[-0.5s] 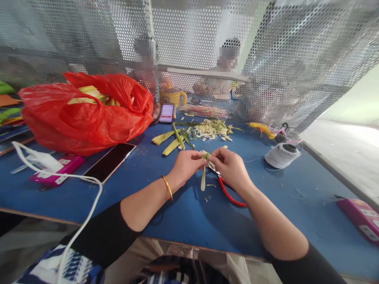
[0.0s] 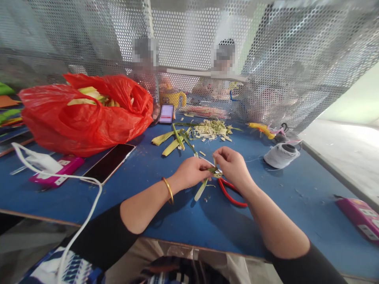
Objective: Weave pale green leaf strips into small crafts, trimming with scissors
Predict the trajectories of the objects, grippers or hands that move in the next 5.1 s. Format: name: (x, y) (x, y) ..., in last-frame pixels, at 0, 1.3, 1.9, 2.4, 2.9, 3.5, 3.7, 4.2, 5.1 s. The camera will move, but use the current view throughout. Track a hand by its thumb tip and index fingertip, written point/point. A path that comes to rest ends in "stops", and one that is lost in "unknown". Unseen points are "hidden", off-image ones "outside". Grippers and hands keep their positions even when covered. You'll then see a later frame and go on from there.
pale green woven leaf strips: (211, 170) (201, 159) (199, 156) (198, 151) (199, 155) (203, 162) (208, 164) (209, 170) (203, 150)
left hand: (211, 176)/(214, 180) (212, 158)/(208, 163) (206, 152)/(206, 153) (203, 149)/(203, 147) (208, 149)/(205, 154) (210, 155)/(210, 163) (211, 162)/(212, 168) (216, 163)/(215, 176) (209, 153)/(209, 153)
right hand: (214, 155)/(215, 161) (219, 146)/(220, 151) (195, 165)/(198, 176) (190, 172)/(195, 184) (206, 154)/(209, 158) (212, 149)/(211, 157) (212, 149)/(213, 157) (218, 146)/(219, 147) (199, 162)/(205, 173)

